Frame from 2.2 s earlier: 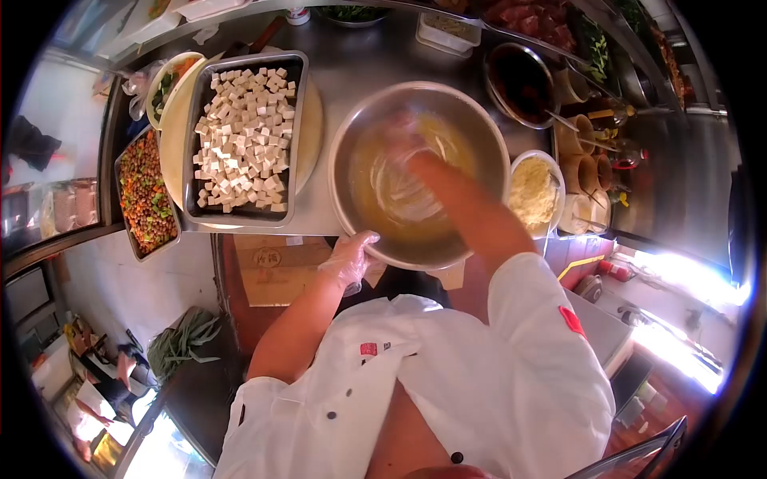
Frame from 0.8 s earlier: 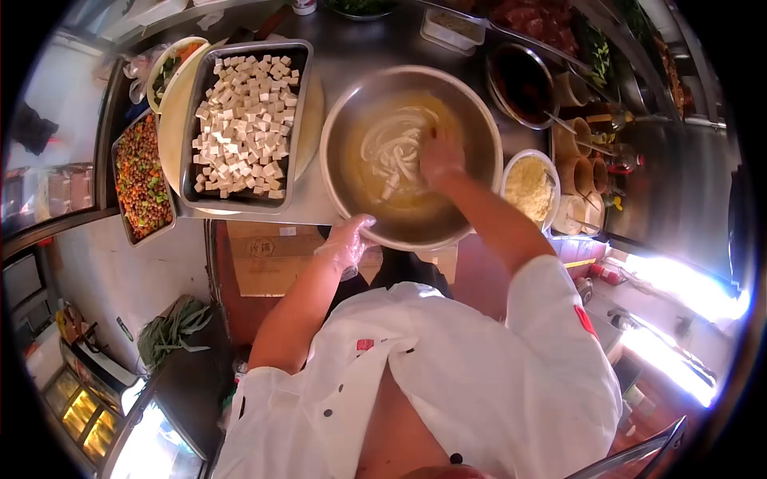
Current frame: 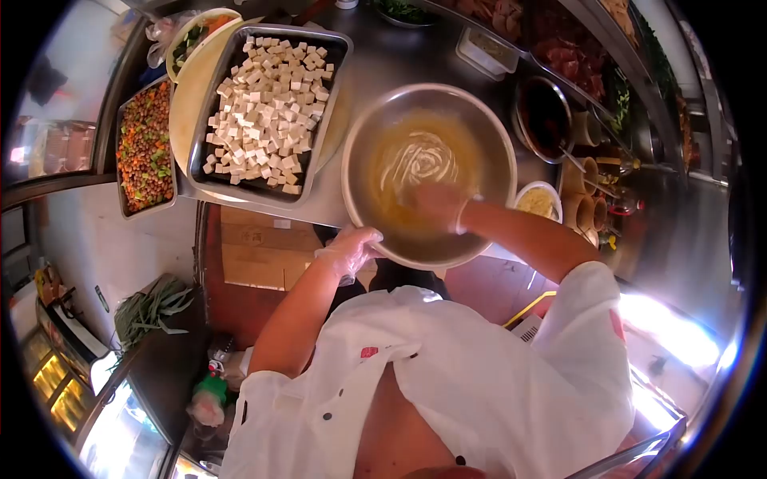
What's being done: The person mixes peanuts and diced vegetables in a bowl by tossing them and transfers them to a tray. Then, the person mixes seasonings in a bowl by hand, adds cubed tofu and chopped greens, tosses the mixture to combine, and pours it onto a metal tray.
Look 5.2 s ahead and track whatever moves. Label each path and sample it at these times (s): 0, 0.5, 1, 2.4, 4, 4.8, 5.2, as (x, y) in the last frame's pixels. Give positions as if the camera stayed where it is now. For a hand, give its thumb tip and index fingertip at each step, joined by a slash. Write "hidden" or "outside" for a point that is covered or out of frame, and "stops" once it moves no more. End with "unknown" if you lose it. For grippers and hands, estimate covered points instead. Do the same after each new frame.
rectangular metal tray: (270, 115) (270, 115) (270, 115) (270, 115) (378, 148) (478, 144) (447, 171)
left hand: (378, 232)/(384, 223) (378, 225)/(380, 220) (391, 222)/(393, 220) (370, 231)/(371, 223) (374, 152)/(366, 122) (523, 205)/(579, 139) (430, 293)/(477, 250)
right hand: (418, 208)/(418, 205) (442, 149)/(445, 148) (430, 174)/(426, 176) (399, 172)/(399, 143) (412, 210)/(411, 199) (476, 189)/(450, 180) (464, 177)/(441, 171)

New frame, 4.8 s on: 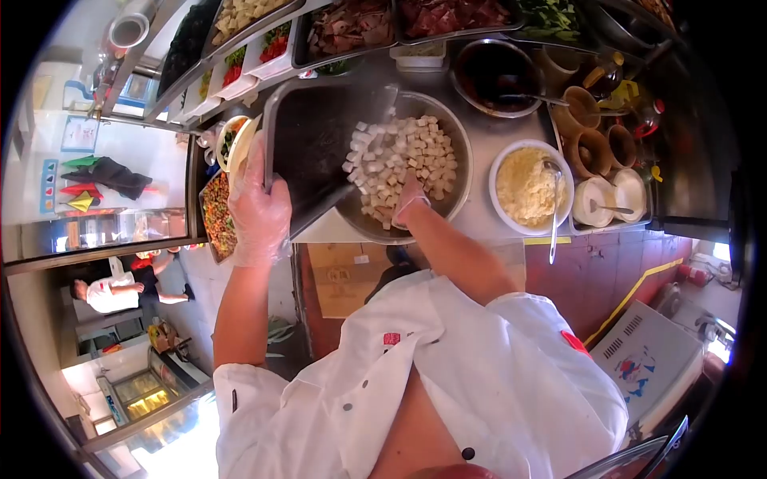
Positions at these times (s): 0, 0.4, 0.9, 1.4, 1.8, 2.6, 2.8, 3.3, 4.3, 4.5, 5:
large steel mixing bowl: (401, 168) (401, 168) (401, 168) (401, 168) (401, 168) (401, 168) (399, 168) (415, 198) (407, 215) (407, 204) (412, 200)
rectangular metal tray: (321, 150) (294, 177) (262, 189) (263, 196) (263, 190) stops
left hand: (272, 179)/(263, 133) (252, 236)/(232, 207) (224, 243)/(210, 234) (248, 241)/(252, 238) (271, 244)/(276, 248) (356, 252)/(358, 247) (349, 214)/(349, 211) (331, 176)/(337, 181) (309, 197)/(320, 200) (310, 179)/(322, 185) (326, 166)/(333, 172)
right hand: (416, 176)/(401, 177) (397, 170)/(390, 173) (374, 180)/(382, 164) (424, 195)/(429, 182) (371, 149)/(373, 159) (377, 197)/(392, 174) (414, 185)/(429, 169) (477, 165)/(488, 163) (458, 158)/(466, 152) (460, 150)/(470, 147) (468, 162)/(474, 160)

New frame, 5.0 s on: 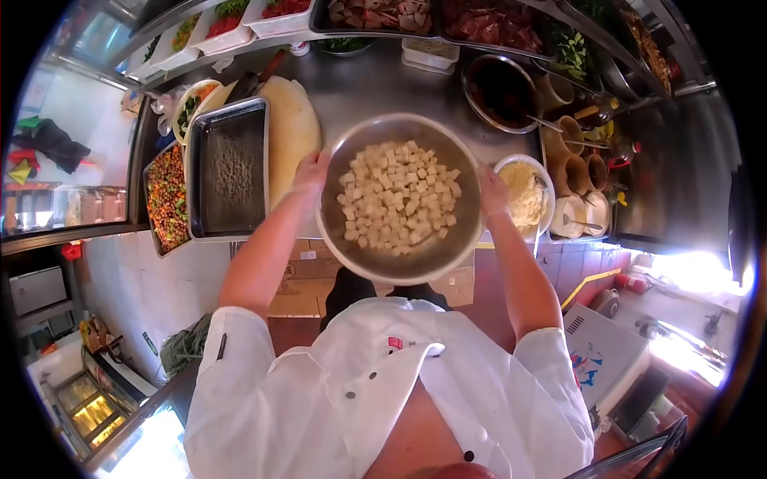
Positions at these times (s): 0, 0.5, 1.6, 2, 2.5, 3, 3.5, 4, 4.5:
large steel mixing bowl: (401, 199) (401, 192) (397, 212) (408, 185) (403, 181) (400, 194) (401, 208) (402, 206) (399, 195)
left hand: (328, 150)/(329, 158) (318, 172)/(323, 176) (308, 186)/(319, 191) (302, 170)/(317, 178) (328, 191)/(336, 193) (328, 154)/(332, 157) (315, 179)/(324, 182) (313, 177)/(326, 183) (316, 157)/(315, 161)
right hand: (483, 170)/(482, 167) (486, 204)/(480, 203) (485, 179)/(484, 173) (507, 169)/(507, 165) (495, 155)/(489, 157) (490, 175)/(485, 172) (491, 170)/(486, 165) (491, 174)/(488, 165) (480, 226)/(471, 226)

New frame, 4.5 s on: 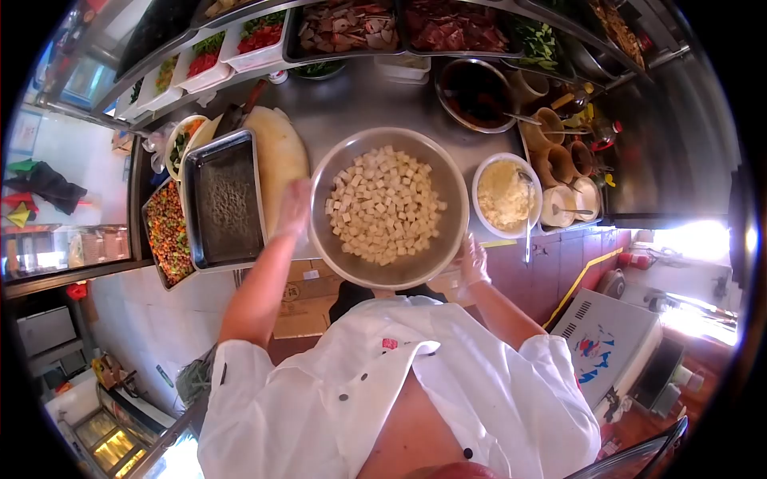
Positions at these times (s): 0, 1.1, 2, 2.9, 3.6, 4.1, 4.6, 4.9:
large steel mixing bowl: (388, 208) (390, 196) (386, 212) (394, 184) (397, 203) (389, 190) (391, 197) (392, 221)
left hand: (304, 182)/(305, 186) (285, 204)/(299, 207) (312, 214)/(315, 217) (293, 171)/(307, 178) (316, 165)/(317, 165) (294, 172)/(304, 176) (294, 182)/(306, 188) (298, 213)/(309, 215)
right hand: (469, 228)/(460, 229) (484, 167)/(481, 156) (472, 202)/(465, 197) (492, 149)/(489, 143) (465, 240)/(459, 241) (473, 155)/(472, 149) (472, 165)/(474, 151) (475, 178)/(474, 168)

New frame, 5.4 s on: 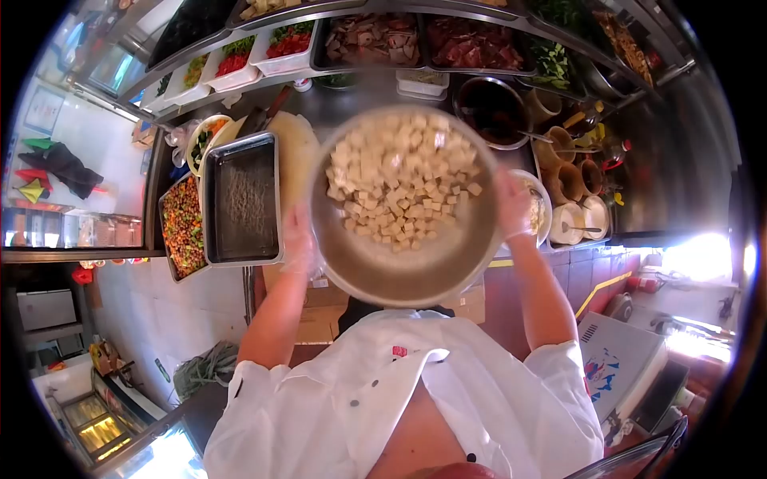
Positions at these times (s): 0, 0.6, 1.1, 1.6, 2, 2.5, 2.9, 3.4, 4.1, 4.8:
white plastic container for chopped greens: (160, 91) (160, 91) (160, 91) (160, 91) (160, 91) (161, 100) (144, 180) (211, 204) (361, 171) (349, 178)
left hand: (305, 198)/(317, 199) (323, 206)/(318, 204) (223, 187)/(214, 185) (185, 84)/(188, 86) (177, 95)/(179, 104) (158, 111)/(154, 109) (131, 220)/(134, 217) (173, 238)/(163, 219) (317, 206)/(317, 209) (308, 222)/(309, 235)
right hand: (496, 174)/(496, 166) (475, 143)/(475, 127) (399, 209)/(404, 195) (370, 212)/(379, 208) (327, 192)/(338, 188) (353, 212)/(362, 209) (339, 198)/(349, 195) (405, 182)/(401, 185) (458, 184)/(437, 191) (469, 185)/(445, 190)

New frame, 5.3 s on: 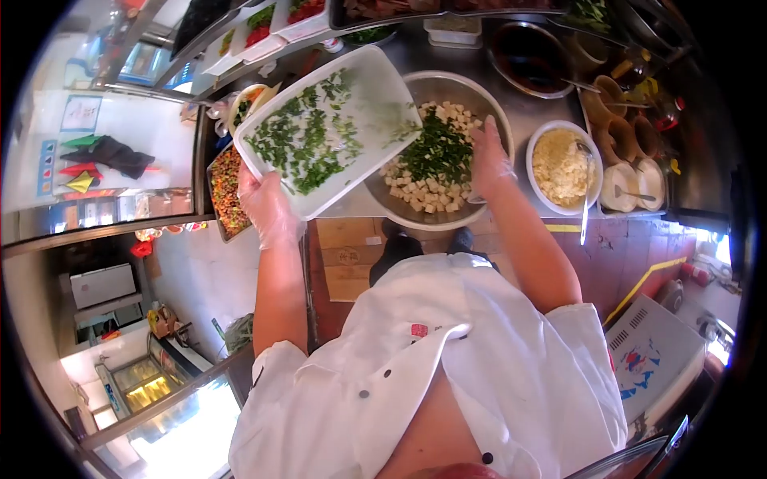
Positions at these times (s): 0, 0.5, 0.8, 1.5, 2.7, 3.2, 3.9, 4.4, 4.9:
white plastic container for chopped greens: (328, 132) (402, 135) (383, 117) (406, 104) (407, 137) (414, 145) (436, 127) (435, 125) (432, 112)
left hand: (275, 173)/(266, 152) (351, 185)/(348, 197) (339, 171)/(340, 186) (365, 139)/(360, 153) (353, 201)/(340, 187) (371, 174)/(383, 170) (388, 146)/(400, 146) (386, 146)/(401, 152) (381, 140)/(395, 146)
right hand: (494, 118)/(469, 134) (490, 96)/(458, 102) (507, 115)/(474, 124) (486, 159)/(463, 164) (451, 131)/(438, 133) (464, 152)/(441, 149) (468, 155)/(475, 147) (471, 142)/(478, 144) (469, 164)/(476, 146)

